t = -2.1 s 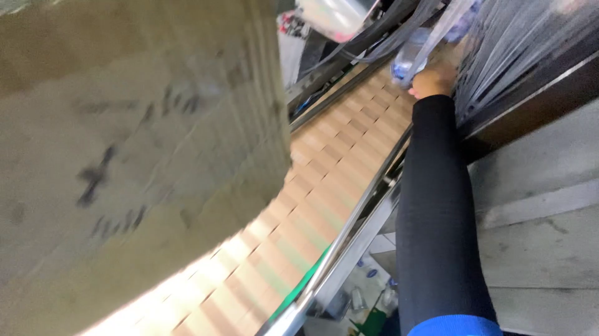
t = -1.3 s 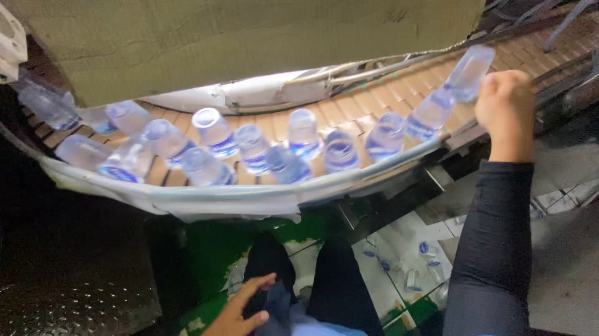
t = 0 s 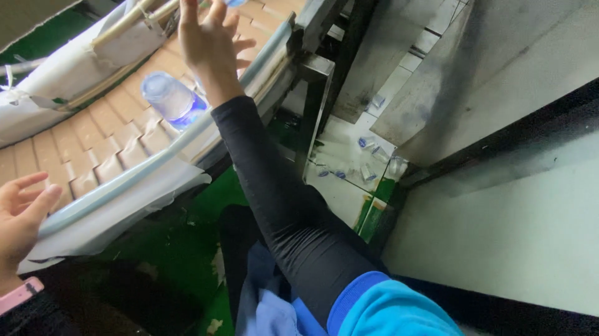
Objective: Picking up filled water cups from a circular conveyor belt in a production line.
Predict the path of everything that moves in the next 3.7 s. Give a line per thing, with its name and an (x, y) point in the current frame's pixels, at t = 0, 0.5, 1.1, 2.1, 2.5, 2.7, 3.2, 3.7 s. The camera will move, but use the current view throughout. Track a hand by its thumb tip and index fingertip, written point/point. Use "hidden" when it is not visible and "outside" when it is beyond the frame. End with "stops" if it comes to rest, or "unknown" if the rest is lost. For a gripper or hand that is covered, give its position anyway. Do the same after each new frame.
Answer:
clear water cup with blue lid: hidden hidden hidden hidden hidden hidden (77, 162) (48, 155)
left hand: (56, 188)/(48, 176) (30, 182)/(16, 178) (5, 210)/(21, 221) outside/(0, 185) (55, 143)/(17, 135) (69, 146)/(34, 141) (131, 163)/(93, 142) (78, 161)/(6, 136)
right hand: outside outside outside (231, 3)/outside outside outside outside outside

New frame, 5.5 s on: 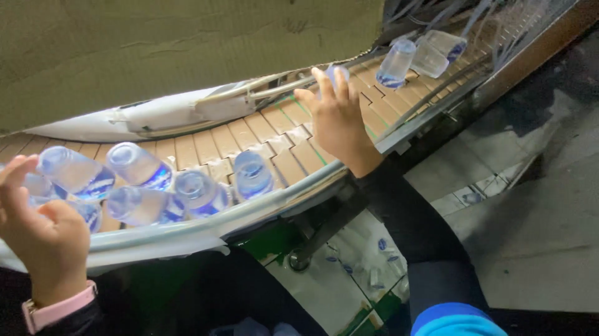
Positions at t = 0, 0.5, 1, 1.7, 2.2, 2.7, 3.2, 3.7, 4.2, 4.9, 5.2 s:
clear water cup with blue lid: hidden hidden hidden (114, 176) (124, 191) (283, 151) (283, 151) (283, 151) hidden hidden hidden
clear water cup with blue lid: hidden hidden hidden hidden hidden hidden hidden hidden hidden (271, 169) (261, 176)
left hand: (38, 217)/(33, 164) (24, 216)/(58, 192) (118, 191)/(89, 162) (103, 190)/(66, 151) (136, 233)/(116, 178) unknown
right hand: (326, 109)/(297, 93) (397, 66)/(395, 95) (441, 59)/(447, 50) (423, 58)/(417, 48) (387, 62)/(392, 53) (365, 80)/(368, 62) (337, 99)/(337, 78) (348, 113)/(346, 133) (392, 95)/(378, 114) (259, 131)/(277, 90) (250, 176)/(276, 147)

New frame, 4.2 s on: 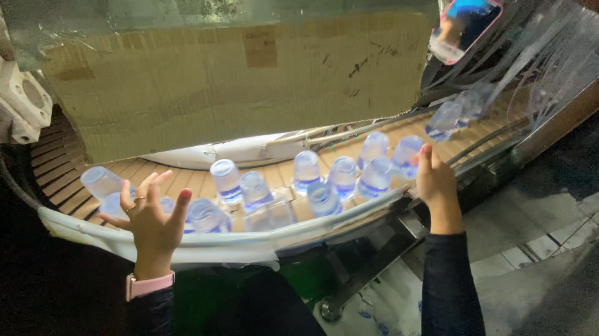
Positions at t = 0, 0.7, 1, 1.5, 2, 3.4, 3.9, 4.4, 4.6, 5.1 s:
clear water cup with blue lid: hidden (319, 199) (311, 204) (312, 152) (378, 133) hidden hidden hidden hidden hidden
clear water cup with blue lid: hidden (268, 198) (268, 198) (266, 213) (304, 161) hidden hidden hidden hidden hidden
clear water cup with blue lid: hidden hidden hidden hidden hidden hidden (275, 212) (399, 156) (350, 151) (341, 144)
clear water cup with blue lid: hidden hidden hidden hidden hidden hidden hidden (158, 196) (203, 205) (210, 184)
clear water cup with blue lid: hidden hidden hidden hidden hidden hidden (209, 214) (214, 206) (236, 207) (306, 193)
left hand: (190, 191)/(168, 176) (224, 213)/(214, 183) (222, 209)/(209, 188) (231, 210)/(216, 182) (321, 176)/(312, 148) (234, 203)/(230, 172) (225, 216)/(212, 187) (238, 207)/(206, 164) (244, 218)/(213, 172) (223, 211)/(223, 177)
right hand: (427, 144)/(415, 160) (313, 167)/(329, 136) (302, 202)/(324, 182) (310, 180)/(314, 182) (337, 151)/(338, 140) (384, 147)/(370, 169) (435, 131)/(442, 125) (373, 159)/(402, 147) (334, 184)/(348, 158) (299, 198)/(303, 177)

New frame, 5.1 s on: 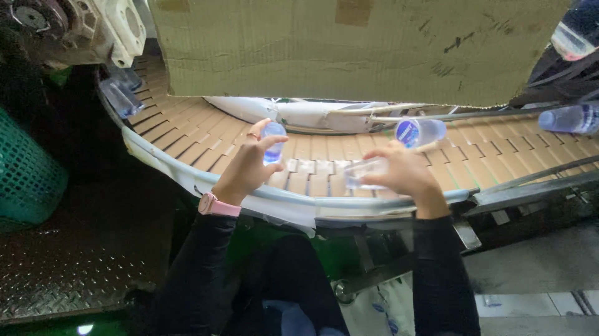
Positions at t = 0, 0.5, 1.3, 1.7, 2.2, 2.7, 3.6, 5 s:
clear water cup with blue lid: (272, 143) (466, 126) hidden hidden hidden hidden hidden hidden
clear water cup with blue lid: (367, 174) (391, 150) outside hidden hidden hidden hidden hidden
clear water cup with blue lid: hidden hidden hidden hidden (241, 166) (289, 149) (340, 149) hidden
clear water cup with blue lid: hidden hidden hidden hidden (348, 179) (377, 161) (437, 129) hidden
left hand: (282, 171)/(290, 138) (258, 164)/(260, 145) (342, 175)/(359, 150) (289, 155)/(288, 134) (261, 161)/(243, 138) (295, 156)/(274, 138) (217, 132)/(192, 98) (220, 128)/(234, 109)
right hand: (358, 177)/(365, 158) (400, 147)/(415, 136) (438, 153)/(452, 124) (404, 171)/(405, 145) (349, 198)/(354, 160) (367, 158)/(378, 138) (360, 166)/(365, 141) (355, 179)/(362, 150)

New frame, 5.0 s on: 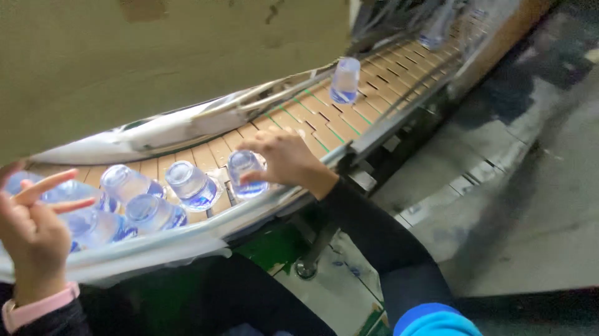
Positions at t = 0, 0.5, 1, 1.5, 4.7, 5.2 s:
right hand: (239, 182)/(235, 149) (332, 80)/(344, 65) (379, 86)/(393, 79) (372, 82)/(370, 75) (415, 67)/(412, 49) (406, 66)/(401, 53)

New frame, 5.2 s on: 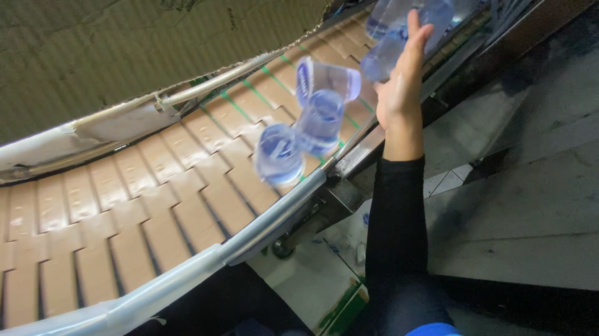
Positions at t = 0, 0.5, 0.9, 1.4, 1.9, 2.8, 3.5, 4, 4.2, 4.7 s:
clear water cup with blue lid: (279, 154) (306, 113) (283, 113) (218, 107) (218, 107) hidden hidden hidden hidden hidden
right hand: (432, 40)/(417, 9) (317, 78)/(311, 58) (276, 105)/(291, 85) (307, 93)/(303, 94) (242, 215)/(219, 162) (524, 59)/(469, 15) (396, 91)/(358, 42) (394, 100)/(358, 59) (284, 104)/(298, 81) (248, 180)/(264, 130)

